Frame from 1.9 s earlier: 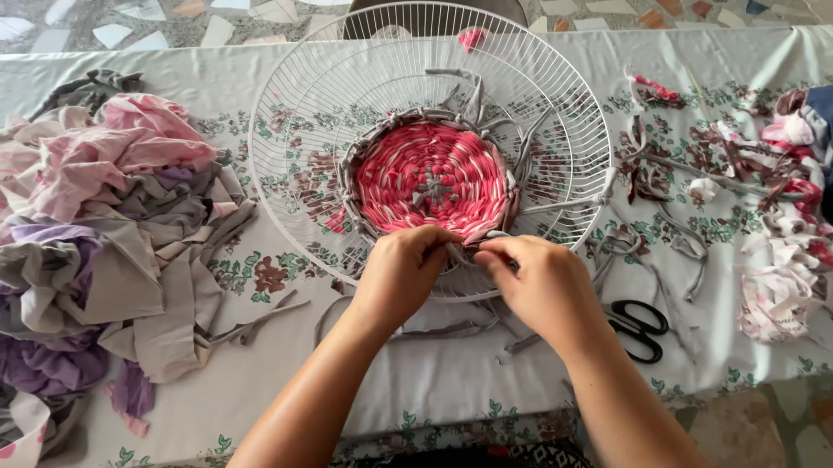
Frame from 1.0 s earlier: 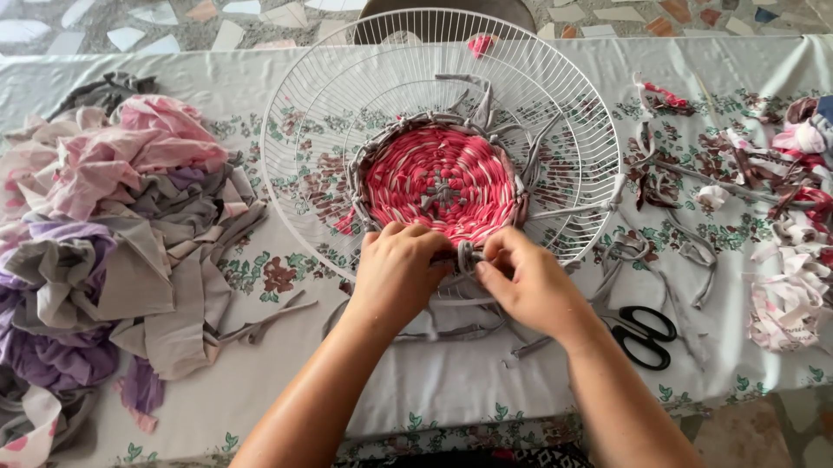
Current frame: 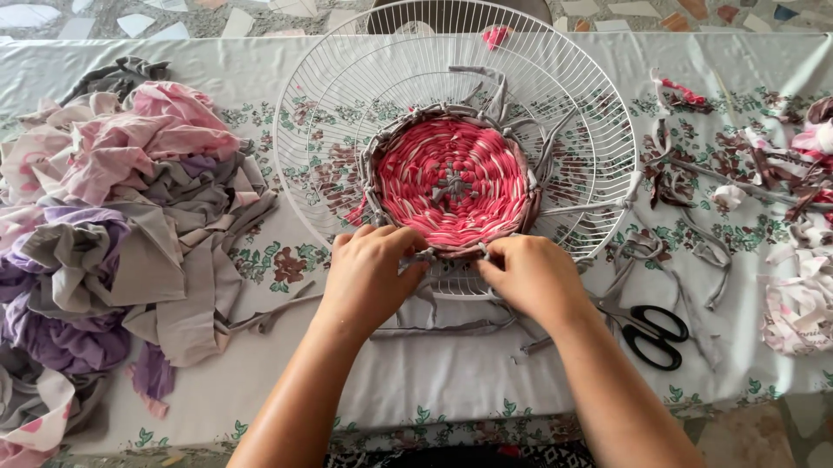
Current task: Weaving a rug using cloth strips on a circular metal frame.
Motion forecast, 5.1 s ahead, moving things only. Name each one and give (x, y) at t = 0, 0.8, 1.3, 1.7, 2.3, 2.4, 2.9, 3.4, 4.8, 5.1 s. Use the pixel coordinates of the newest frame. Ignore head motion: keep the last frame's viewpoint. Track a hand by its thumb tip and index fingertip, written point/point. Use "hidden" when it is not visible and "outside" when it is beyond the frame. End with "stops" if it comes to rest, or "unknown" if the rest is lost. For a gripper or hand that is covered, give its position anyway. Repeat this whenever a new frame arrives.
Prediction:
round pink and grey woven rug: (450, 183) (449, 186) (461, 192) (456, 183) (458, 183) (454, 183) (466, 188) (454, 189) stops
grey cloth strip: (476, 255) (489, 246) (430, 265) (428, 235) (487, 238) (506, 249) (549, 260) (536, 269) (496, 265) (488, 283)
left hand: (421, 270)/(419, 254) (426, 261)/(432, 247) (409, 271)/(421, 245) (431, 217)/(437, 200) (436, 233)/(438, 218) (433, 240)/(437, 225) (423, 234)/(428, 226) (494, 267)/(485, 267) (492, 259)/(483, 255) (456, 249)/(465, 211)
right hand: (480, 266)/(490, 268) (489, 266)/(493, 269) (565, 326)/(558, 303) (505, 281)/(499, 271) (476, 227)/(474, 223) (495, 233)/(495, 230) (522, 252)/(523, 246) (510, 272)/(516, 246) (497, 260)/(505, 258) (505, 269)/(518, 265)

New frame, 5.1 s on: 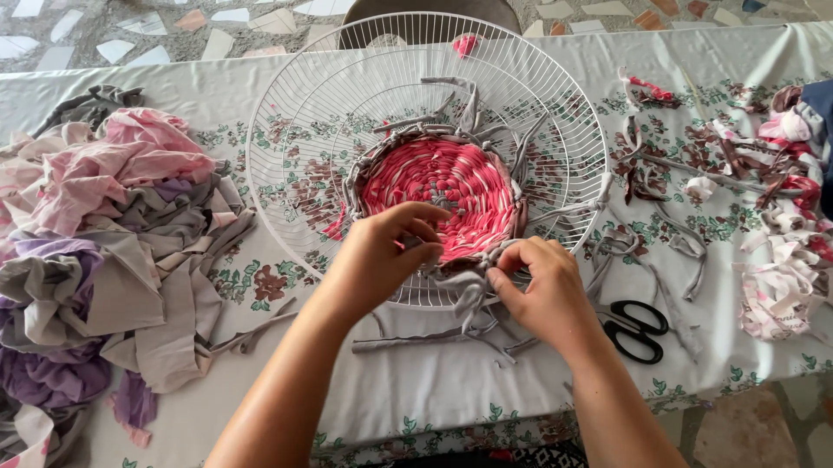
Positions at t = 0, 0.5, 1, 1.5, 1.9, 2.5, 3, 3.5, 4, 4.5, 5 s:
grey cloth strip: (472, 289) (495, 260) (499, 257) (489, 262) (479, 253) (483, 260) (479, 251) (483, 250) (481, 244) (492, 255) (486, 251)
left hand: (437, 257)/(444, 219) (460, 249)/(461, 207) (482, 266)/(485, 260) (471, 270)/(480, 259) (471, 268)/(475, 255) (467, 271)/(470, 258) (474, 269)/(472, 262) (479, 264)/(473, 256) (474, 257)/(478, 251) (487, 265)/(484, 254) (486, 261)/(483, 253)
right hand: (489, 274)/(501, 269) (474, 260)/(476, 247) (502, 257)/(502, 240) (504, 271)/(504, 259) (494, 256)/(495, 252) (506, 258)/(512, 257) (491, 262)/(494, 253) (495, 255)/(497, 250) (487, 253)/(496, 256) (515, 271)/(512, 276) (506, 260)/(496, 261)

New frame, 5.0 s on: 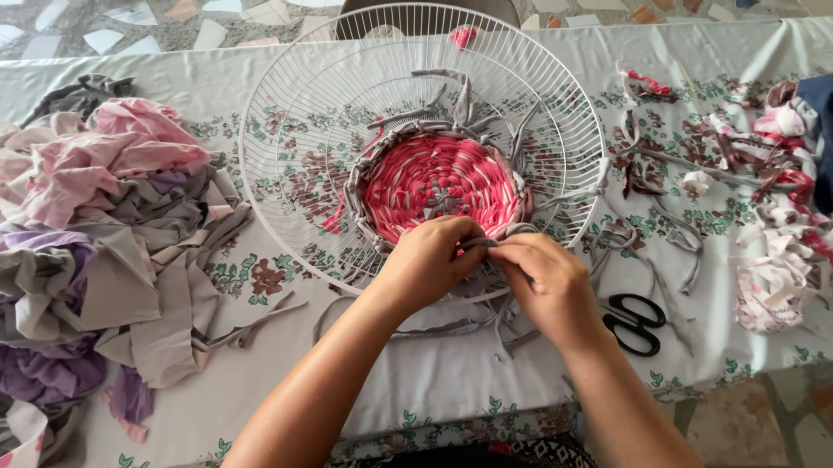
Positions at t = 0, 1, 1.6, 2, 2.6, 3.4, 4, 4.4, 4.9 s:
round pink and grey woven rug: (439, 196) (434, 196) (435, 197) (429, 196) (438, 203) (434, 199) (432, 197) (432, 199) (424, 222)
grey cloth strip: (480, 244) (493, 283) (471, 295) (480, 267) (475, 244) (478, 269) (503, 248) (473, 260) (456, 270)
left hand: (480, 255)/(477, 247) (481, 287)/(466, 287) (476, 273)/(463, 283) (464, 276)/(465, 272) (480, 270)/(468, 281) (476, 265)/(476, 263) (475, 278)/(477, 268) (437, 272)/(442, 255) (408, 264)/(409, 260)
right hand: (500, 253)/(490, 254) (473, 300)/(479, 258) (471, 318)/(461, 312) (497, 282)/(488, 270) (475, 266)/(482, 258) (480, 263)/(481, 261) (512, 258)/(512, 260) (514, 249)/(524, 251) (487, 281)/(476, 258)

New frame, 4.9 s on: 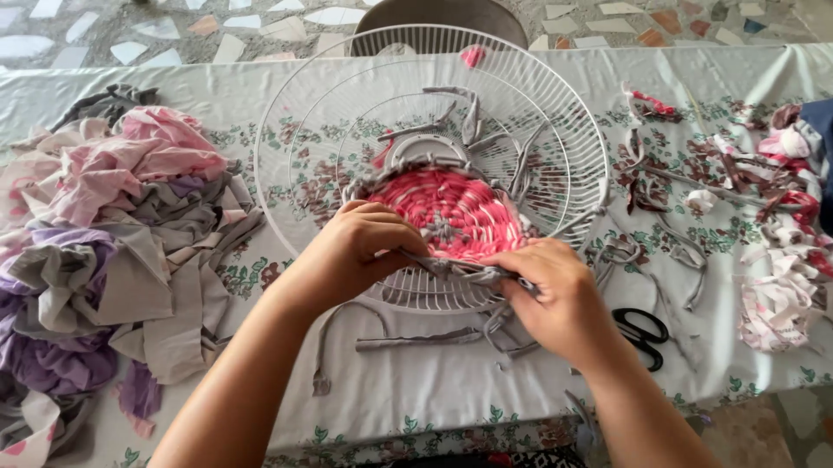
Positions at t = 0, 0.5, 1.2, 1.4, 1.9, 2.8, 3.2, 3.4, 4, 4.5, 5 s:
round pink and grey woven rug: (436, 224) (431, 247) (430, 247) (427, 247) (432, 248) (440, 254) stops
grey cloth strip: (466, 272) (467, 303) (479, 334) (486, 309) (483, 310) (510, 305) (518, 309) (514, 290) (473, 265) (480, 303) (503, 317)
left hand: (420, 264)/(420, 261) (435, 304)/(457, 287) (478, 315)/(481, 307) (483, 311)/(479, 297) (462, 322)/(474, 290) (494, 309)/(495, 312) (489, 328)/(488, 333) (485, 332)/(485, 332) (484, 294)/(482, 322) (477, 318)/(461, 292) (503, 316)/(516, 281)
right hand: (495, 283)/(486, 261) (478, 318)/(468, 289) (481, 328)/(483, 315) (495, 319)/(499, 299) (502, 307)/(503, 300) (521, 310)/(530, 292) (493, 314)/(507, 282) (487, 296)/(493, 263) (500, 314)/(500, 297) (484, 315)/(485, 306) (532, 302)/(523, 277)

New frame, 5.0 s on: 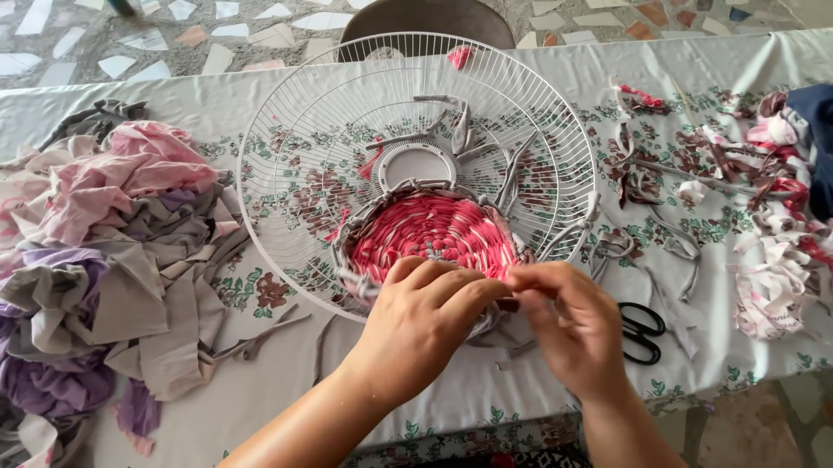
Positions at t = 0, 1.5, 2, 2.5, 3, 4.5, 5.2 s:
round pink and grey woven rug: (428, 256) (426, 252) (426, 249) (433, 247) (444, 250) stops
black-handled scissors: (629, 329) (629, 329) (629, 329) (629, 329) (629, 329) (673, 347) (495, 270)
grey cloth strip: (492, 316) (474, 311) (466, 314) (456, 274) (452, 324) (474, 250) (462, 273)
left hand: (492, 315)/(503, 280) (462, 298)/(475, 281) (454, 314)/(473, 248) (447, 320)/(453, 290) (452, 320)/(462, 291) (492, 294)/(491, 290) (467, 310)/(460, 305)
right hand: (521, 299)/(511, 275) (491, 314)/(486, 307) (512, 304)/(505, 262) (473, 306)/(471, 278) (483, 308)/(489, 269) (692, 385)/(690, 363) (492, 310)/(509, 277)

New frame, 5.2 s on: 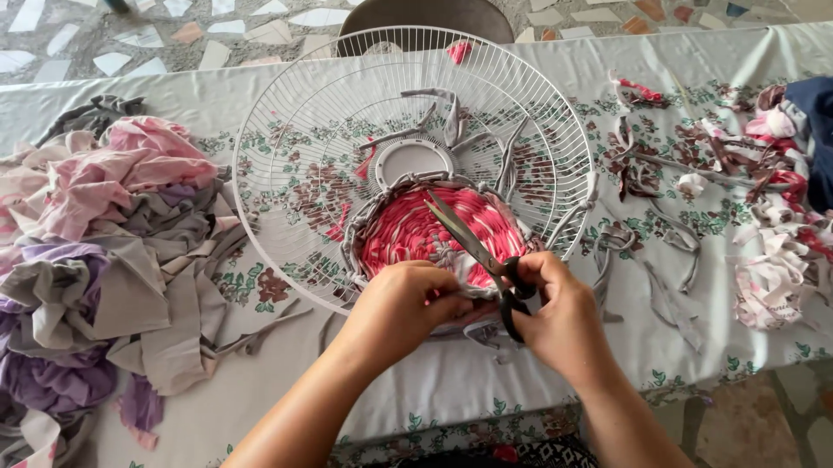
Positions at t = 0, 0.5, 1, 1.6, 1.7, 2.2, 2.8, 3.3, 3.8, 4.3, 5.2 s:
black-handled scissors: (492, 266) (505, 275) (510, 276) (538, 263) (522, 279) (588, 274) (533, 348) (518, 357) (528, 348) (523, 340) (647, 270)
grey cloth strip: (458, 270) (465, 269) (461, 286) (458, 294) (457, 288) (455, 289) (450, 276) (439, 264) (472, 295) (474, 294) (501, 289)
left hand: (464, 308)/(457, 303) (465, 331)/(467, 292) (487, 337)/(484, 293) (496, 321)/(496, 277) (488, 315)/(492, 268) (499, 305)/(507, 289) (485, 276)/(489, 266) (475, 255)/(468, 232) (501, 291)/(494, 259) (504, 295)/(500, 262) (506, 293)/(509, 282)
right hand: (489, 307)/(506, 274) (502, 320)/(518, 281) (498, 316)/(513, 283) (507, 305)/(532, 278) (505, 326)/(524, 292) (533, 302)/(571, 265) (525, 413)/(528, 373) (514, 423)/(513, 389) (539, 403)/(515, 379) (514, 378)/(503, 374) (586, 298)/(590, 289)

